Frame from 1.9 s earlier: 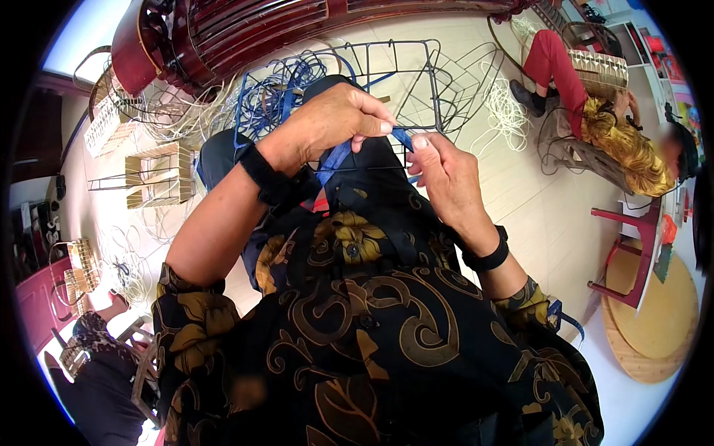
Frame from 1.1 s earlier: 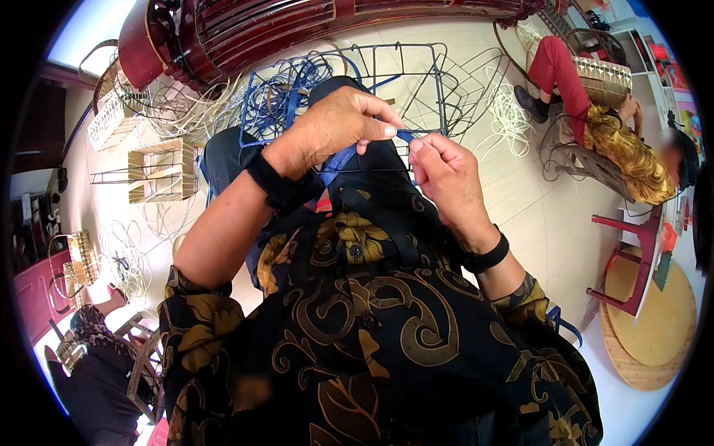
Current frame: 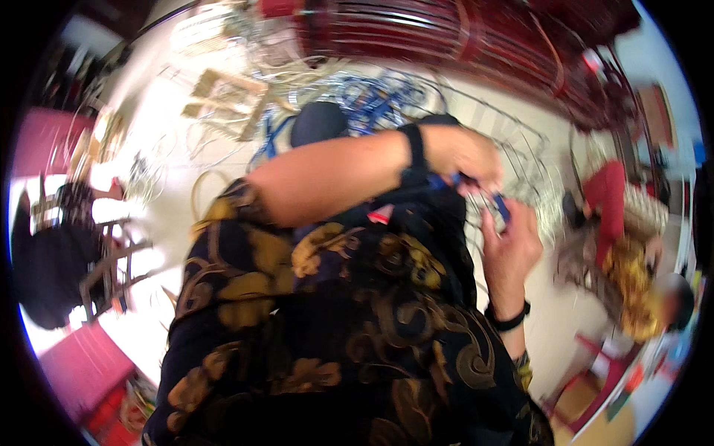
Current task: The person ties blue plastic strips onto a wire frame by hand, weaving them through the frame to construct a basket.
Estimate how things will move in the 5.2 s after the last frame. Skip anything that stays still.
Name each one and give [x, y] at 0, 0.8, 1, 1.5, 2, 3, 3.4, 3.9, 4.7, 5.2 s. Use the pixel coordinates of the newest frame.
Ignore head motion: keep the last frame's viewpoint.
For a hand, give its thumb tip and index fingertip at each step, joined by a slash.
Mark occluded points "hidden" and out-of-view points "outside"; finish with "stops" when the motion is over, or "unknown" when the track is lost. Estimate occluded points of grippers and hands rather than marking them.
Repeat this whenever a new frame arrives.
black wire basket frame: [446, 139] [452, 162] [451, 154] [448, 136] [465, 135] [473, 135] [474, 133] [483, 134] [496, 145] [485, 140]
wound blue plastic strip: [496, 203] [511, 190] [510, 188] [497, 188] [499, 185] [497, 181] [494, 177] [500, 171] [508, 192] [496, 186]
left hand: [491, 195]/[484, 197] [513, 192]/[513, 194] [510, 191]/[510, 192] [489, 186]/[491, 191] [485, 182]/[487, 186] [492, 187]/[484, 183] [481, 182]/[476, 177] [491, 181]/[502, 177] [494, 188]/[503, 189] [489, 186]/[496, 184]
right hand: [489, 213]/[505, 204] [509, 200]/[511, 189] [510, 199]/[510, 187] [508, 195]/[510, 196] [514, 186]/[517, 188] [510, 179]/[517, 183] [505, 170]/[512, 176] [504, 169]/[511, 174] [497, 229]/[513, 208] [491, 192]/[488, 179]

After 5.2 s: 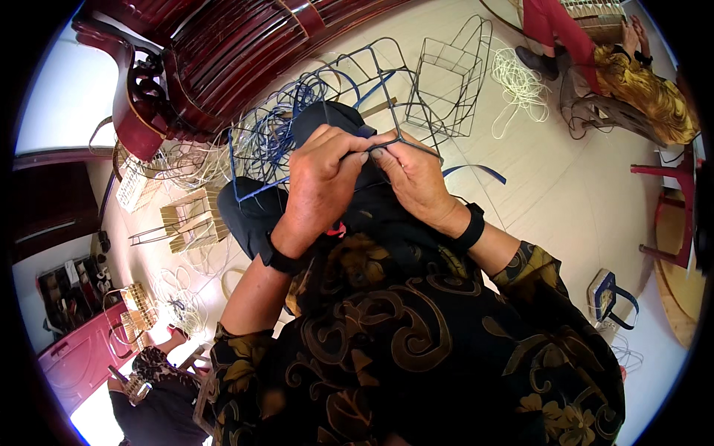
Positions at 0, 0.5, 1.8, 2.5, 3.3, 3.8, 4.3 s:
black wire basket frame: [324, 120] [341, 113] [322, 116] [317, 119] [312, 122] [320, 118] [353, 123]
left hand: [362, 155]/[365, 148] [366, 153]/[370, 143] [375, 152]/[378, 146] [368, 147]/[373, 141] [368, 145]/[373, 136] [374, 160]/[380, 143] [369, 156]/[373, 147]
right hand: [376, 153]/[367, 144] [385, 159]/[379, 157] [386, 159]/[383, 181] [418, 132]/[406, 149] [386, 152]/[394, 157] [387, 154]/[394, 157] [384, 152]/[389, 155]

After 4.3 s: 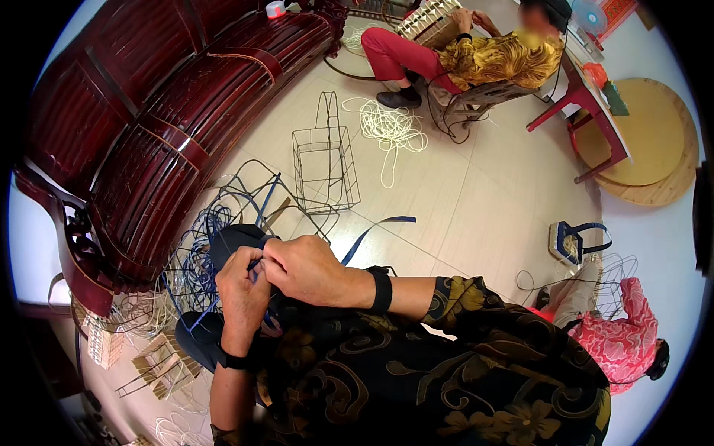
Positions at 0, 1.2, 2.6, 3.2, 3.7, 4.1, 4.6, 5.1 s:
black wire basket frame: [240, 245] [143, 308] [122, 381] [165, 381] [182, 375] stops
wound blue plastic strip: [259, 264] [146, 368] [143, 428] [193, 421] [202, 406] [205, 401] [207, 397] [205, 391]
left hand: [263, 265]/[262, 257] [93, 348]/[95, 341] unknown
right hand: [269, 259]/[275, 258] [286, 237]/[283, 236] [268, 271]/[267, 270] [188, 249]/[191, 231] [205, 245]/[201, 248] [203, 254]/[198, 250] [214, 251]/[201, 240] [213, 259]/[197, 248]

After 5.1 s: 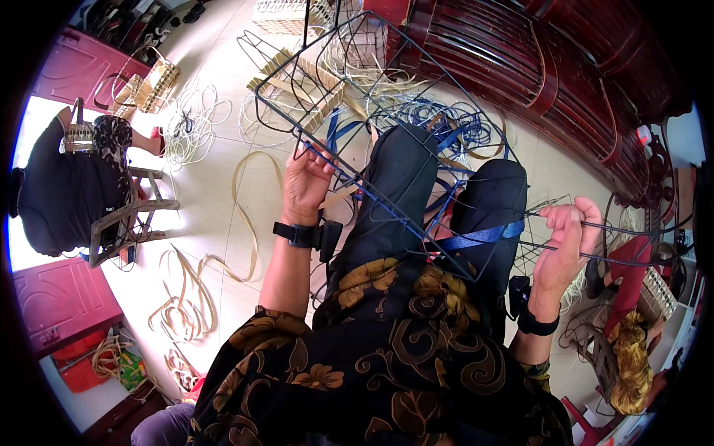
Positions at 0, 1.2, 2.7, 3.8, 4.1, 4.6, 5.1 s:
black wire basket frame: [385, 151] [405, 138] [332, 56] [329, 43] [304, 45] [304, 51] [356, 94]
wound blue plastic strip: [363, 182] [373, 196] [242, 47] hidden hidden hidden hidden
long blue plastic strip: hidden hidden [535, 176] [491, 182] [487, 184] [482, 184] [506, 171]
left hand: [302, 149]/[309, 140] [298, 154]/[305, 144] outside outside outside outside outside
right hand: [571, 216]/[576, 195] [562, 200]/[562, 185] [583, 204]/[576, 203] [470, 189]/[470, 180] [464, 187]/[463, 177] [479, 185]/[479, 183] [504, 178]/[509, 184]

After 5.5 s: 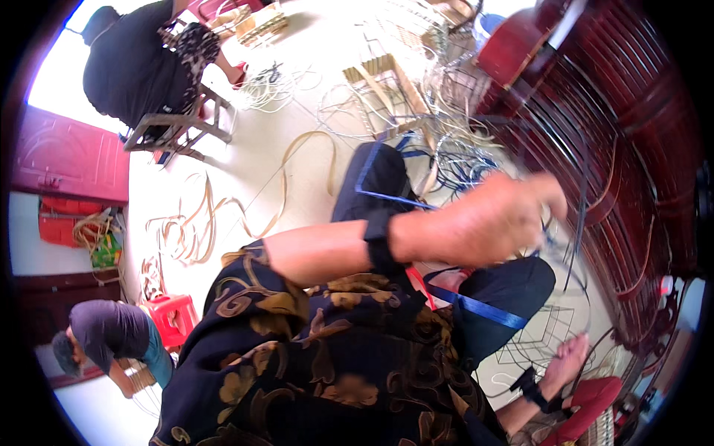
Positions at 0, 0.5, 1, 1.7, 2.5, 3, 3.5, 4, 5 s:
black wire basket frame: [469, 190] [480, 284] [506, 273] [534, 279] [510, 261] stops
wound blue plastic strip: [402, 201] [423, 274] [465, 254] [484, 278] [459, 264] [471, 276] [519, 331] stops
long blue plastic strip: [578, 323] [575, 364] [575, 349] [586, 365] [572, 337] [536, 395] [530, 430] [541, 431] [517, 379]
left hand: [538, 243]/[543, 229] [493, 361]/[513, 353] [507, 344]/[523, 340] [510, 370]/[523, 370] [506, 317]/[519, 309] [504, 313]/[552, 302] [505, 307]/[547, 332] [498, 343]/[545, 353] [473, 352]/[469, 358]
right hand: [583, 342]/[578, 341] [580, 359]/[573, 353] [564, 358]/[553, 358] [569, 374]/[558, 371] [557, 358]/[553, 353] [523, 425]/[521, 417] outside outside [545, 386]/[548, 386]

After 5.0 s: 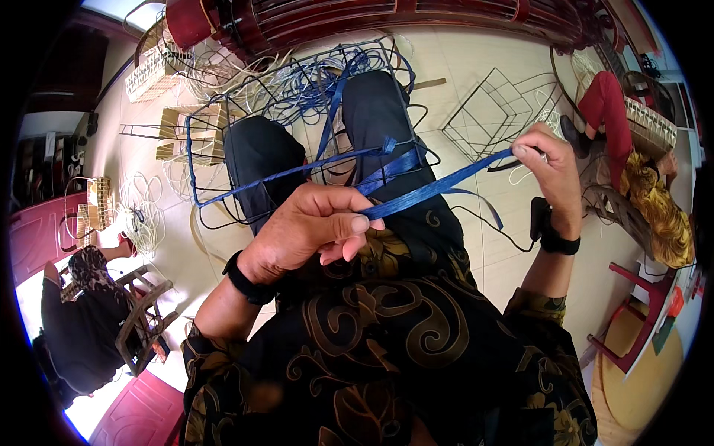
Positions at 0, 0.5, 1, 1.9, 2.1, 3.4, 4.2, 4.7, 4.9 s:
black wire basket frame: [299, 120] [299, 120] [299, 120] [286, 128] [284, 132] [295, 126] [292, 130] stops
long blue plastic strip: [446, 182] [474, 153] [440, 96] [420, 79] [421, 82] [395, 89] [374, 97] [378, 90] [380, 88]
left hand: [367, 216]/[381, 221] [398, 215]/[398, 197] [357, 158]/[362, 142] [368, 157]/[369, 147] [370, 157]/[370, 143] [353, 157]/[361, 142] [369, 147]/[369, 150] [373, 151]/[375, 142] [369, 153]/[371, 141]
right hand: [516, 144]/[520, 140] [432, 182]/[422, 173] [406, 153]/[409, 128] [389, 141]/[398, 141] [395, 152]/[399, 142] [393, 136]/[403, 131] [396, 149]/[401, 132] [395, 143]/[406, 128] [393, 135]/[405, 125]

